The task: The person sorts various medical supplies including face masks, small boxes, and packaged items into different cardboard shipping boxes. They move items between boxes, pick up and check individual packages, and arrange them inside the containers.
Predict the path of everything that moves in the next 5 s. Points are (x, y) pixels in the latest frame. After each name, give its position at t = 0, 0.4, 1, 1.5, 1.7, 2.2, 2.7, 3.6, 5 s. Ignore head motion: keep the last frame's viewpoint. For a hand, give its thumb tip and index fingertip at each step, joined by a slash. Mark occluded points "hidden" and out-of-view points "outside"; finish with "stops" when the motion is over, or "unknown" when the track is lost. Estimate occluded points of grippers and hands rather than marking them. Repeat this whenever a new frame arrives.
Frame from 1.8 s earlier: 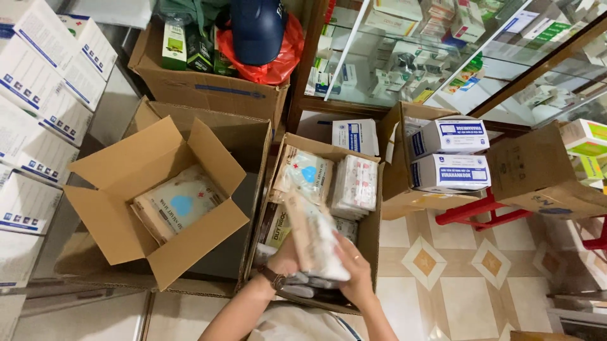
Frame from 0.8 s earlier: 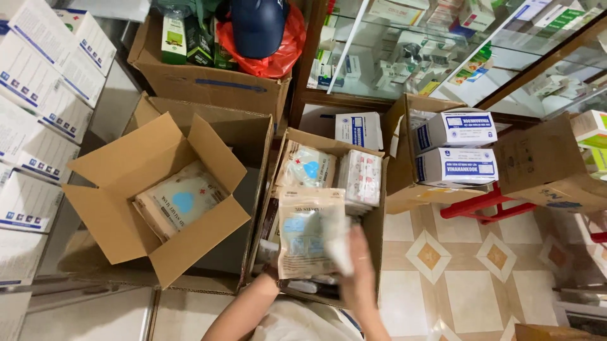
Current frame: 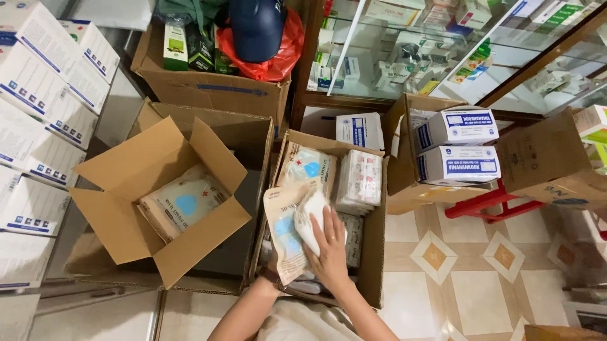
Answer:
folded white cloth: (309, 220) (314, 256) (344, 268) (334, 240) (333, 240) (335, 241) (333, 240) (363, 251) (284, 221)
beige face mask pack with blue heart: (289, 230) (299, 225) (316, 217) (154, 179) (177, 190) (194, 197) (192, 200) (175, 205) (175, 205)
beige face mask pack with blue heart: (309, 167) (309, 167) (309, 167) (309, 167) (309, 167) (309, 167) (309, 167) (304, 172) (320, 217)
left hand: (291, 217)/(313, 208) (311, 217)/(329, 210) (280, 218)/(280, 203) (145, 168)/(134, 161) (171, 173)/(166, 167) (181, 182)/(181, 173) (193, 196)/(200, 191) (290, 187)/(287, 192) (280, 228)/(293, 206)
right hand: (306, 247)/(311, 216) (315, 282)/(310, 253) (327, 262)/(334, 247) (331, 249)/(336, 235) (329, 248)/(335, 234) (331, 248)/(337, 232) (329, 247)/(336, 232) (362, 258)/(365, 249) (281, 251)/(275, 217)

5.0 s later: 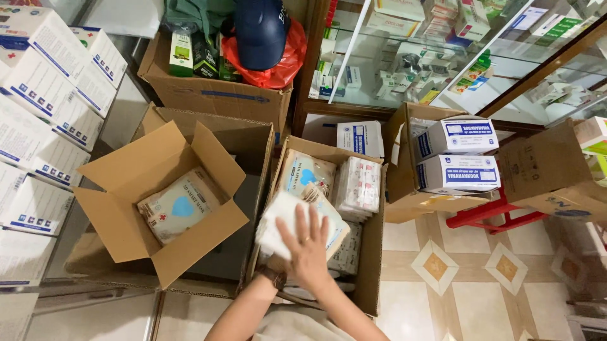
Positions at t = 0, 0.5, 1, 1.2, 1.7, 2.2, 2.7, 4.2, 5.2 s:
folded white cloth: (285, 225) (299, 249) (330, 249) (359, 255) (369, 228) (279, 240) (309, 217) (331, 256) (337, 254)
beige face mask pack with blue heart: (321, 223) (284, 219) (295, 226) (312, 236) (304, 235) (314, 221) (284, 233) (175, 185) (190, 198)
left hand: (280, 233)/(294, 211) (267, 218)/(295, 207) (283, 213)/(299, 201) (279, 217)/(295, 221) (283, 216)/(306, 208) (284, 234)/(298, 220) (269, 219)/(293, 204) (180, 164)/(167, 159) (196, 210)/(199, 197)
right hand: (281, 256)/(276, 222) (299, 277)/(295, 240) (333, 269)/(332, 247) (348, 256)/(345, 249) (364, 238)/(372, 224) (278, 270)/(269, 235) (307, 241)/(310, 215) (348, 252)/(339, 238) (353, 250)/(346, 241)

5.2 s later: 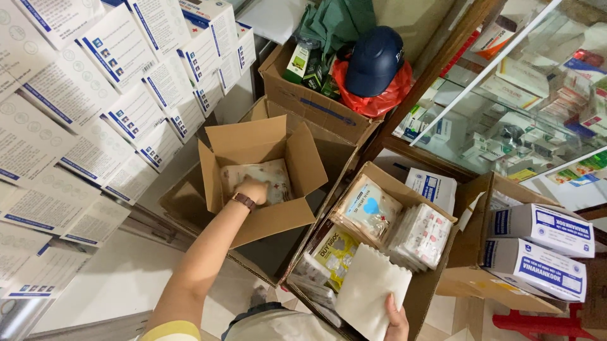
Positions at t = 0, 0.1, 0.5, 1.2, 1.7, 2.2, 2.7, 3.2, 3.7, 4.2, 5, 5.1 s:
folded white cloth: (372, 292) (372, 293) (382, 295) (401, 319) (402, 315) (360, 266) (369, 241) (355, 289) (398, 310) (401, 295) (344, 248) (371, 241)
beige face mask pack with blue heart: (370, 207) (370, 207) (370, 207) (361, 207) (368, 210) (354, 237) (347, 276) (347, 248) (373, 268) (348, 260) (361, 252) (341, 260)
left hand: (258, 195)/(263, 185) (257, 196)/(268, 177) (297, 189)/(296, 164) (342, 211)/(340, 219) (355, 211)/(353, 216) (335, 232)/(362, 236) (348, 262)/(359, 243) (341, 242)/(365, 244) (347, 237)/(360, 238) (336, 238)/(359, 248) (346, 271)/(352, 248) (347, 272)/(353, 248)
right hand: (391, 295)/(385, 283) (391, 296)/(386, 284) (401, 300)/(394, 285) (424, 330)/(414, 313) (422, 326)/(412, 311) (343, 286)/(354, 253) (342, 258)/(359, 227) (333, 306)/(348, 275) (384, 308)/(386, 298) (414, 293)/(404, 287) (336, 273)/(346, 236) (354, 262)/(368, 229)

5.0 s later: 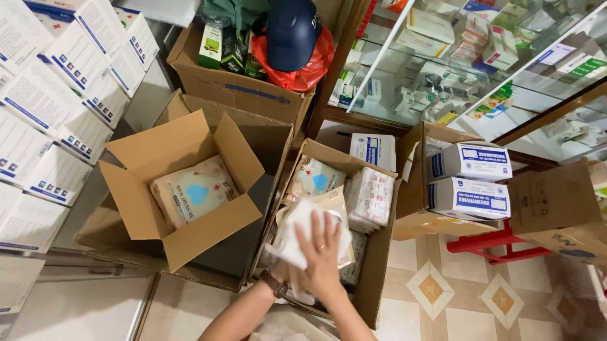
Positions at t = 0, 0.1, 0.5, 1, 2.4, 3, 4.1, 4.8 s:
folded white cloth: (300, 233) (325, 218) (358, 260) (370, 257) (370, 266) (367, 262) (365, 248) (370, 252)
beige face mask pack with blue heart: (321, 229) (303, 243) (321, 254) (329, 261) (329, 263) (320, 265) (212, 186) (202, 184)
left hand: (312, 252)/(312, 227) (313, 252)/(314, 227) (321, 259)/(327, 233) (323, 243)/(319, 235) (318, 247)/(314, 228) (313, 253)/(311, 233) (210, 158)/(199, 160) (218, 192)/(216, 167)
right hand: (299, 259)/(298, 222) (315, 242)/(319, 208) (342, 258)/(347, 243) (350, 268)/(361, 242) (350, 270)/(360, 245) (346, 270)/(356, 242) (364, 252)/(369, 240) (368, 253)/(374, 241)

